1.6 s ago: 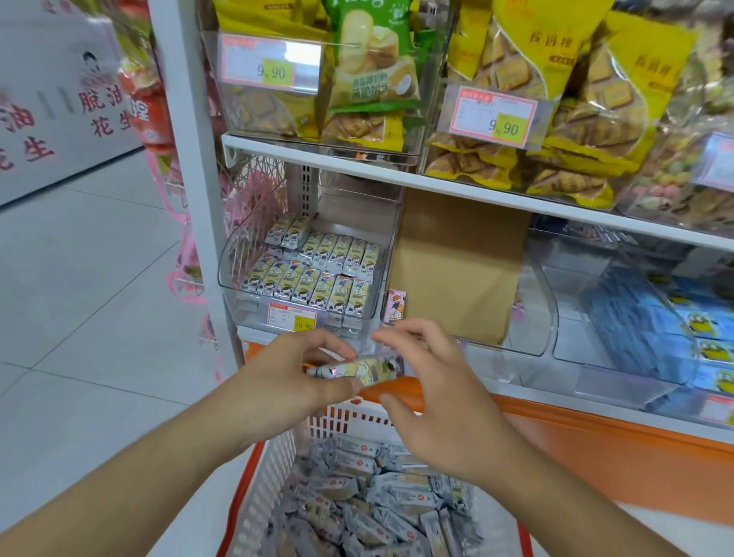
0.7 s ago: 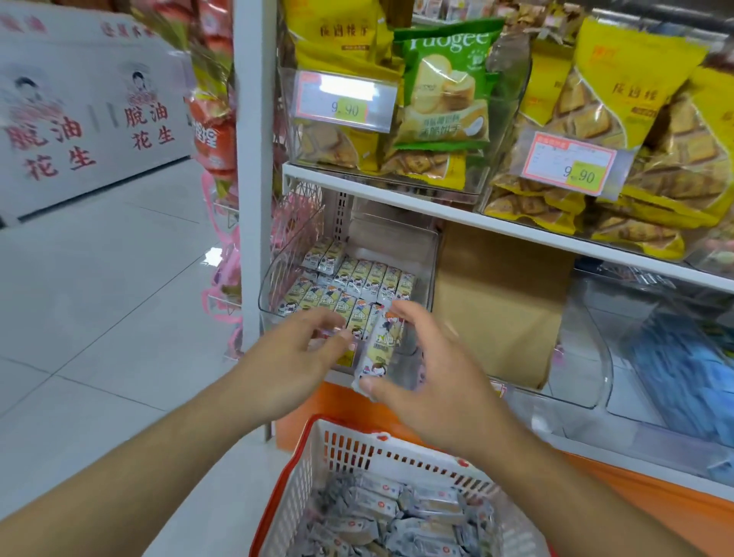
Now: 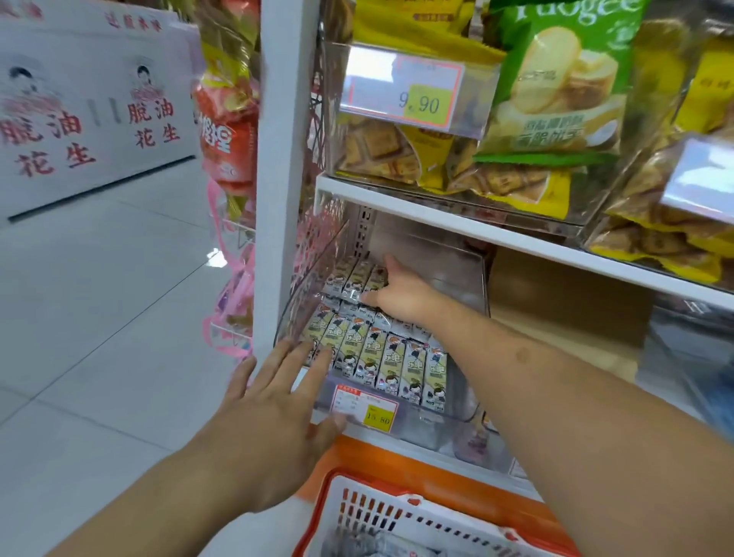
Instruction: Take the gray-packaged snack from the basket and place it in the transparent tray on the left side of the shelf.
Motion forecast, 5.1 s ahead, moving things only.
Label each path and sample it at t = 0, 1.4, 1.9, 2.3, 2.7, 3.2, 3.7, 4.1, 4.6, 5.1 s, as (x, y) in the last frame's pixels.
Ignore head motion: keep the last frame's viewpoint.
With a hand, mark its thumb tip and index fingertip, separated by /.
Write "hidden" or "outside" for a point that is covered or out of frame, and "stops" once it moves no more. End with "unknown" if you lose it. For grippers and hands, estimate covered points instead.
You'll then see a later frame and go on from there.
gray-wrapped snack bar: hidden outside outside (498, 529) (486, 461) (396, 294) stops
left hand: (346, 409)/(329, 336) outside/(309, 514) outside/(448, 554) outside (490, 463)/(478, 478) (359, 406)/(331, 334) (365, 401)/(337, 333) (423, 497)/(406, 443) outside/(299, 524) outside/(305, 522)
right hand: (363, 297)/(387, 251) outside outside/(469, 546) outside/(522, 471) (471, 515)/(494, 402) (380, 309)/(405, 252) (396, 299)/(410, 250) (532, 491)/(512, 462) outside outside

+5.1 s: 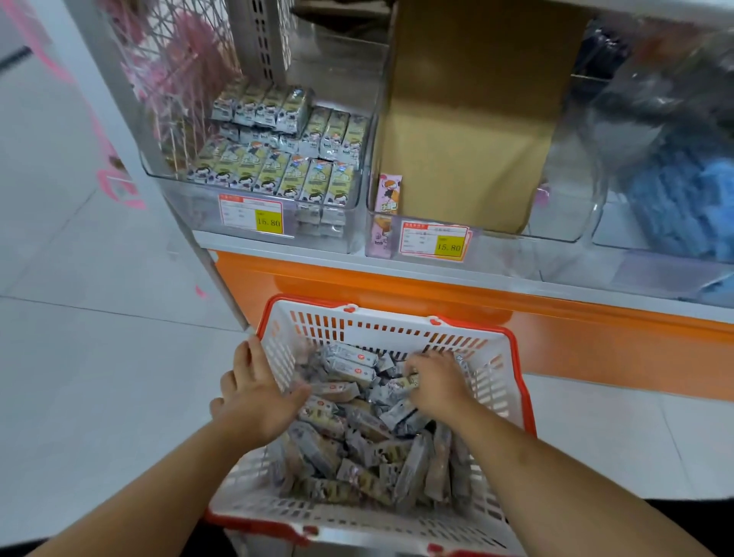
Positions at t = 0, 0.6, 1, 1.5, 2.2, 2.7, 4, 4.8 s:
gray-wrapped snack bar: (401, 385) (359, 324) (360, 241) (312, 128) (315, 117) stops
gray-wrapped snack bar: hidden hidden hidden hidden hidden hidden (336, 378) (343, 242)
left hand: (312, 374)/(249, 334) (371, 340)/(359, 316) (376, 281)/(366, 162) (329, 165)/(322, 59) (319, 130)/(321, 80) (305, 175)/(314, 145) (289, 361)/(241, 332) (341, 263)/(340, 153)
right hand: (412, 395)/(404, 379) (386, 318)/(341, 244) (362, 233)/(367, 215) (374, 147)/(368, 72) (366, 188)/(360, 98) (372, 207)/(363, 133) (355, 387)/(342, 365) (332, 237)/(359, 198)

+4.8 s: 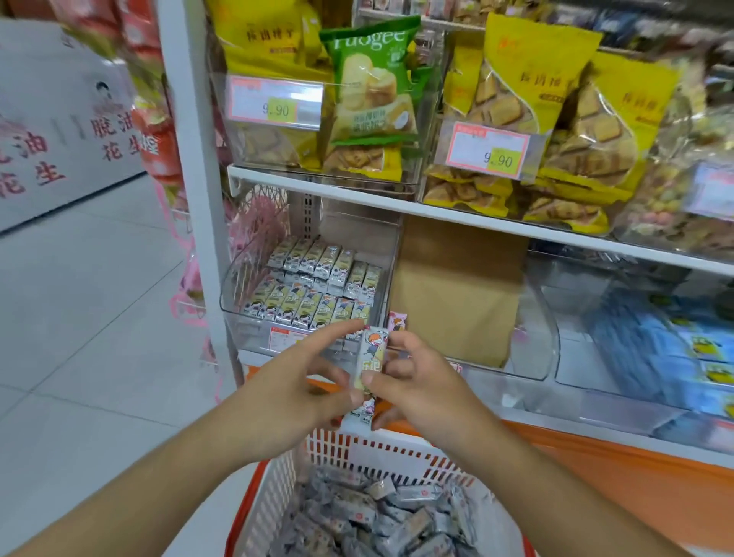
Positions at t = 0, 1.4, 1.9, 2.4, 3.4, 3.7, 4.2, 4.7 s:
gray-wrapped snack bar: (367, 377) (361, 266) stops
gray-wrapped snack bar: hidden hidden hidden hidden (349, 482) (371, 446) (371, 376) (346, 291)
left hand: (368, 395)/(371, 321) (362, 278)/(364, 245) (352, 285)/(355, 258) (303, 452)/(294, 414) (311, 446)/(280, 424) (372, 461)/(363, 435) (381, 421)/(378, 325) (355, 321)/(353, 258)
right hand: (359, 372)/(377, 340) (384, 345)/(377, 285) (387, 351)/(380, 291) (364, 461)/(352, 420) (374, 488)/(343, 432) (401, 437)/(358, 380) (373, 364)/(381, 338) (384, 329)/(381, 275)

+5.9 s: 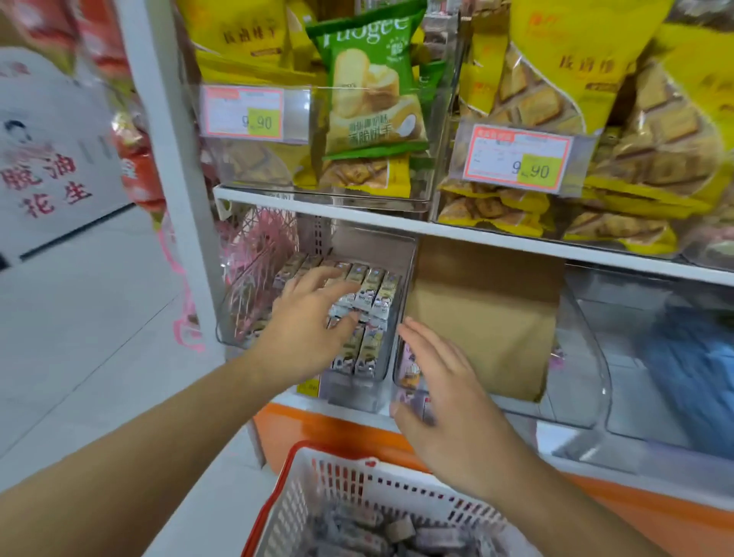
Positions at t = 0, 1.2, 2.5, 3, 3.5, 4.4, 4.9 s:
gray-wrapped snack bar: hidden outside (324, 430) (273, 309) (263, 308) (259, 313) (259, 313)
left hand: (356, 313)/(359, 283) (304, 536)/(261, 488) (318, 432)/(317, 427) (243, 389)/(226, 313) (245, 392)/(233, 318) (299, 553)/(259, 488) (303, 545)/(261, 490)
right hand: (391, 396)/(396, 319) outside (290, 486)/(311, 383) (241, 323)/(277, 268) (237, 330)/(271, 273) outside outside

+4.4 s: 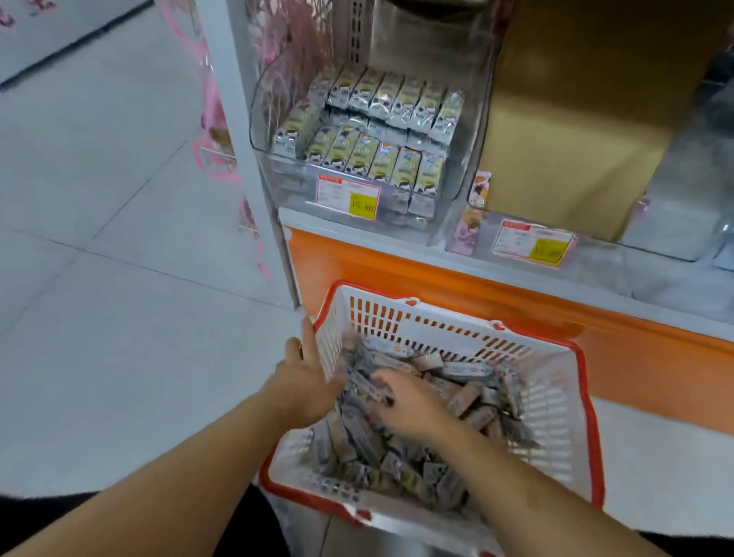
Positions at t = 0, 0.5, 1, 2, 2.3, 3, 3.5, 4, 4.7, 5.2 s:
gray-wrapped snack bar: (369, 386) (364, 392) (408, 345) (381, 136) (325, 127) (319, 131) stops
gray-wrapped snack bar: hidden hidden hidden hidden hidden hidden hidden (367, 420) (452, 296) (410, 266)
left hand: (347, 367)/(305, 315) (350, 362)/(306, 318) (423, 335)/(384, 350) (325, 170)/(308, 114) (312, 207)/(274, 131) (352, 229)/(343, 212) (347, 361)/(305, 317) (350, 350)/(307, 318) (441, 308)/(440, 311) (433, 219)/(407, 236)
right hand: (368, 401)/(372, 384) (370, 411)/(372, 405) (427, 341)/(394, 275) (349, 160)/(390, 59) (300, 145)/(332, 74) (354, 177)/(357, 109) (362, 417)/(359, 382) (362, 444)/(359, 423) (470, 327)/(472, 279) (406, 281)/(437, 245)

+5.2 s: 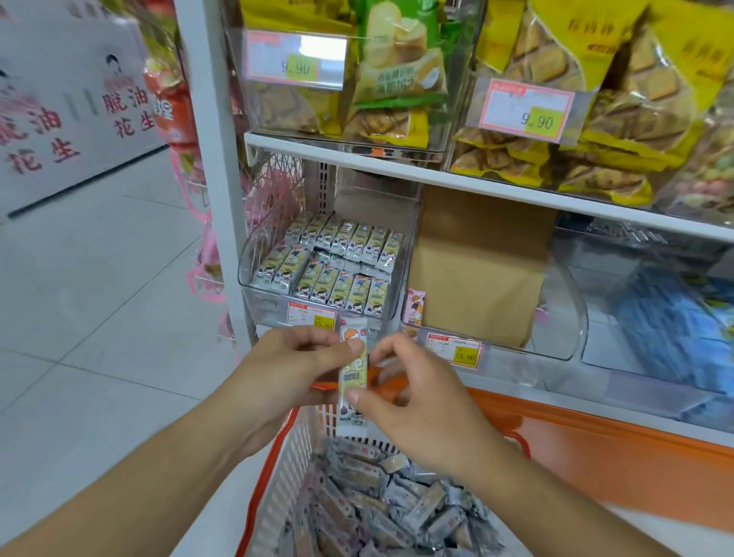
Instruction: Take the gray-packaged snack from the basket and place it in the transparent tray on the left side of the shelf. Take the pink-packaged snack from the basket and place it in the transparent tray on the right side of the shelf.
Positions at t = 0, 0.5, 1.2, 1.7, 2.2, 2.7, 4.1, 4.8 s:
gray-wrapped snack bar: (353, 377) (339, 303) (309, 272) stops
gray-wrapped snack bar: hidden hidden hidden hidden (333, 498) (339, 488) (329, 264) (319, 274)
left hand: (363, 344)/(350, 354) (299, 298)/(301, 280) (292, 338)/(275, 273) (316, 414)/(307, 387) (316, 453)/(274, 420) (315, 441)/(277, 422) (299, 308)/(289, 267) (306, 321)/(296, 289)
right hand: (346, 390)/(368, 362) (320, 322)/(344, 246) (295, 279)/(320, 232) (344, 409)/(340, 372) (319, 514)/(337, 493) (339, 507)/(335, 487) (313, 278)/(336, 219) (311, 286)/(327, 233)

